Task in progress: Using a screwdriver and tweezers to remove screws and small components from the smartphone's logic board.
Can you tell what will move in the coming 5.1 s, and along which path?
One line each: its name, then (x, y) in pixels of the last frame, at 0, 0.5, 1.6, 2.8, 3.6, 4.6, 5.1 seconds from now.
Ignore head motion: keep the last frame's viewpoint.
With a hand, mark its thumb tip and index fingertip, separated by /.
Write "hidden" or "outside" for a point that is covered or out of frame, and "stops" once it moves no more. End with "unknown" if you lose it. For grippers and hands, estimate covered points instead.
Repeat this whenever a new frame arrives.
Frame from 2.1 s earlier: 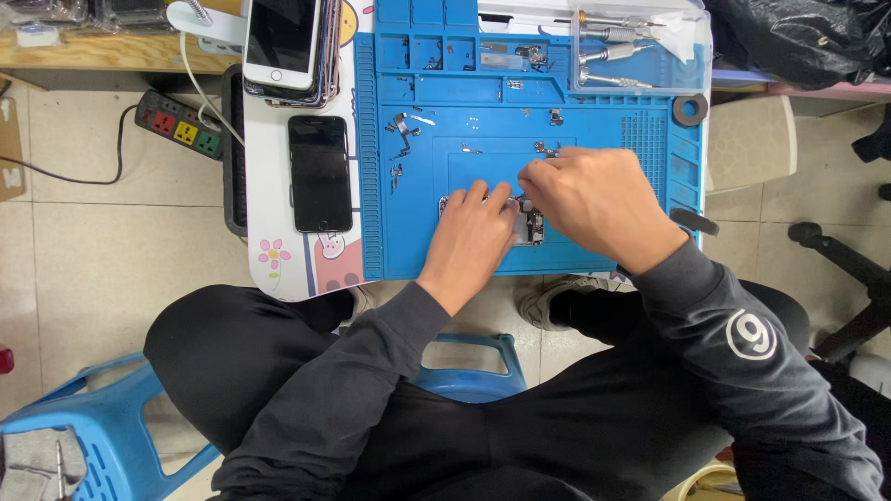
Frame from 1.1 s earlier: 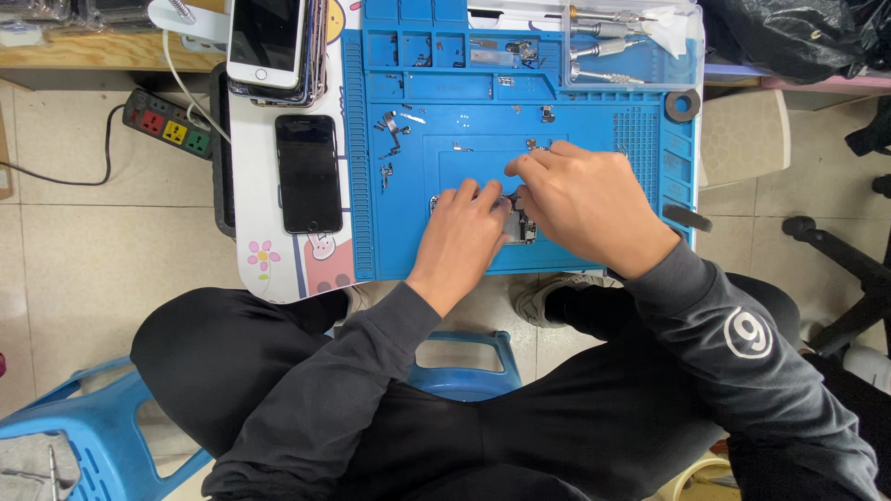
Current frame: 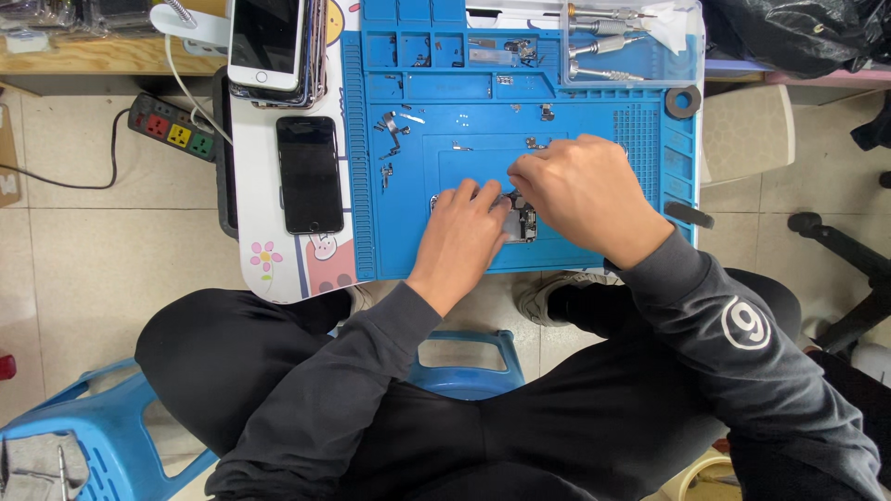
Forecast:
light blue metal precision screwdriver: (515, 192) hidden hidden hidden hidden (630, 159) (627, 164)
left hand: (501, 235)/(502, 207) (501, 239)/(502, 210) (503, 235)/(502, 208) (500, 237)/(500, 210) (502, 236)/(502, 208) (514, 199)/(511, 197) (509, 186)/(510, 183)
right hand: (527, 180)/(532, 186) (528, 180)/(530, 186) (525, 181)/(521, 178) (528, 182)/(529, 181) (528, 183)/(531, 183) (641, 136)/(626, 152) (657, 145)/(618, 160)

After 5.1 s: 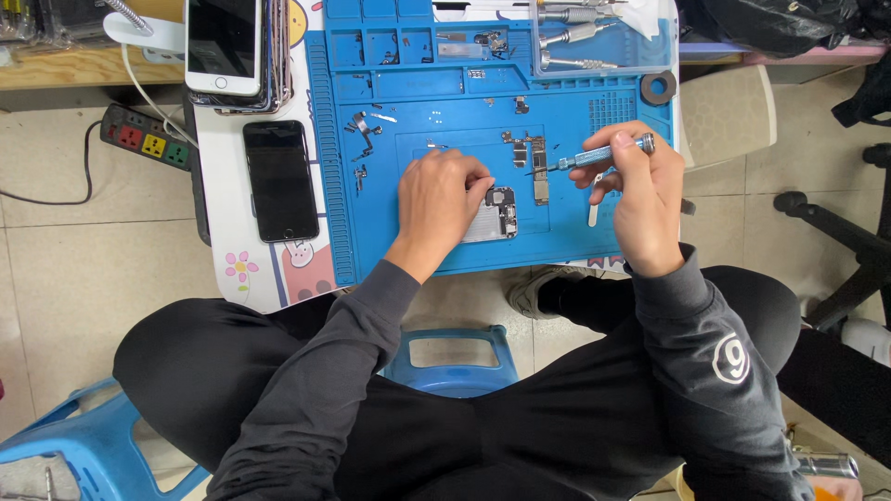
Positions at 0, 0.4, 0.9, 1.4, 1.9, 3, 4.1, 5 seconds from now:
light blue metal precision screwdriver: (596, 156) (610, 145) (619, 137) (618, 141) (616, 142) (601, 138) (593, 154) (582, 173)
left hand: (484, 182)/(484, 180) (488, 184)/(490, 180) (528, 227)/(558, 216) (548, 223)/(540, 237) (549, 221)/(541, 238) (469, 160)/(477, 195) (475, 162)/(503, 186) (496, 171)/(513, 214)
right hand: (624, 135)/(587, 151) (645, 124)/(595, 140) (643, 118)/(606, 129) (646, 122)/(603, 131) (644, 122)/(600, 134) (656, 121)/(592, 128) (590, 147)/(573, 151) (559, 165)/(550, 174)

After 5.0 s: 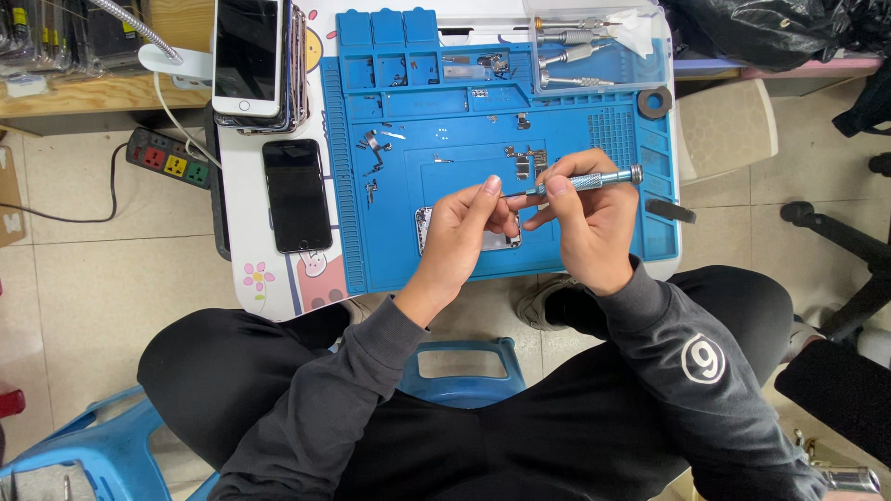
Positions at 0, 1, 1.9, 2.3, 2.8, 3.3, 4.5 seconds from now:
light blue metal precision screwdriver: (579, 182) (602, 173) (593, 178) (591, 179) (593, 177) (593, 175) (552, 187)
left hand: (498, 181)/(515, 222) (513, 190)/(517, 181) (511, 202)/(511, 202) (511, 204)/(511, 204) (512, 201)/(514, 203) (514, 199)/(516, 198) (500, 230)/(502, 206)
right hand: (557, 175)/(550, 183) (594, 162)/(574, 171) (584, 165)/(570, 175) (581, 166)/(566, 178) (585, 163)/(568, 175) (586, 162)/(571, 173) (531, 184)/(535, 190)

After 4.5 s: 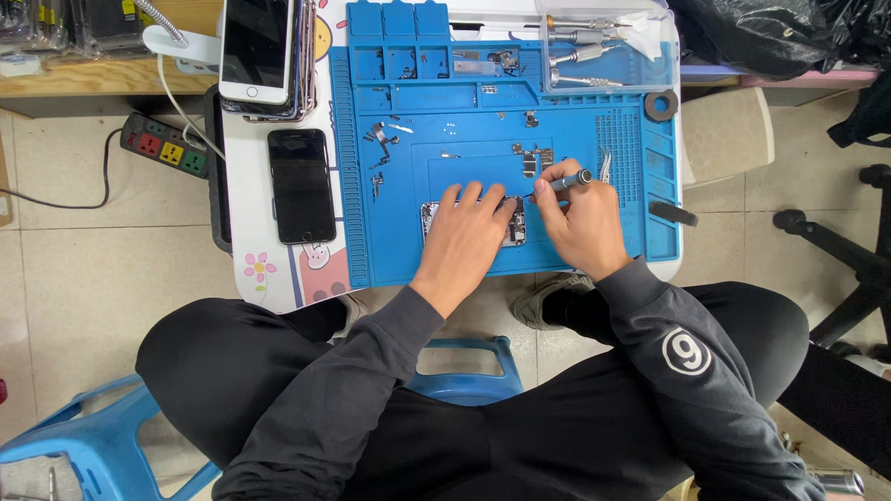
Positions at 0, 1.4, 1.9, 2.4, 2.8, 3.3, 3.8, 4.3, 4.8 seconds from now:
light blue metal precision screwdriver: (560, 185) (556, 187) (558, 184) (551, 180) (554, 173) (541, 184) stops
right hand: (539, 181)/(542, 188) (535, 185)/(537, 190) (534, 188)/(536, 189) (529, 185)/(532, 185) (532, 181)/(555, 138) (541, 168)/(529, 163) (537, 178)/(530, 164) (544, 171)/(537, 169) (551, 174)/(541, 171)

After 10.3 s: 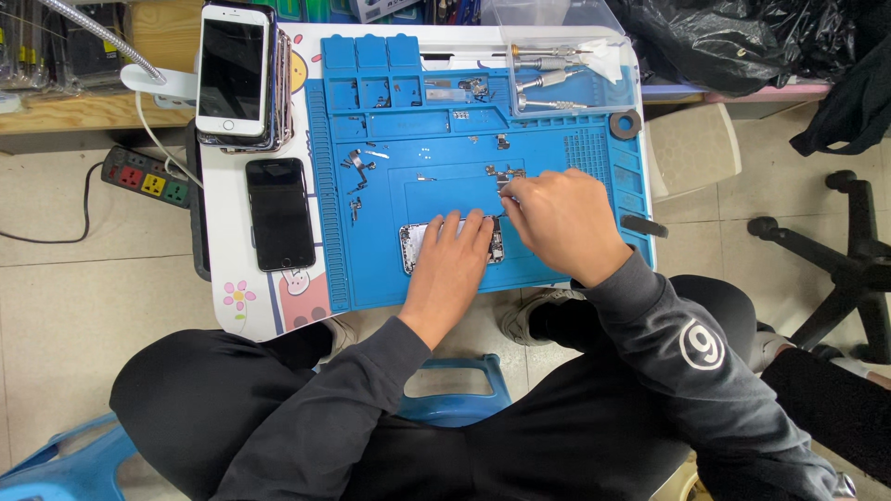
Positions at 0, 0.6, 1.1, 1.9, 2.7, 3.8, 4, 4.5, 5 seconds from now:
light blue metal precision screwdriver: (508, 205) (629, 129) (654, 149) (627, 163) (607, 174) (621, 164) (622, 165) (623, 166) hidden
left hand: (484, 256)/(486, 224) (481, 252)/(493, 222) (484, 247)/(494, 222) (486, 243)/(493, 223) (473, 249)/(491, 216) (471, 227)/(478, 219) (471, 229)/(477, 223) (474, 230)/(482, 228) (462, 267)/(463, 234)
right hand: (513, 201)/(514, 199) (646, 135)/(638, 111) (661, 154)/(664, 142) (629, 180)/(636, 166) (613, 170)/(630, 156) (630, 184)/(631, 171) (629, 186)/(630, 173) (624, 183)/(633, 176) (559, 182)/(559, 181)

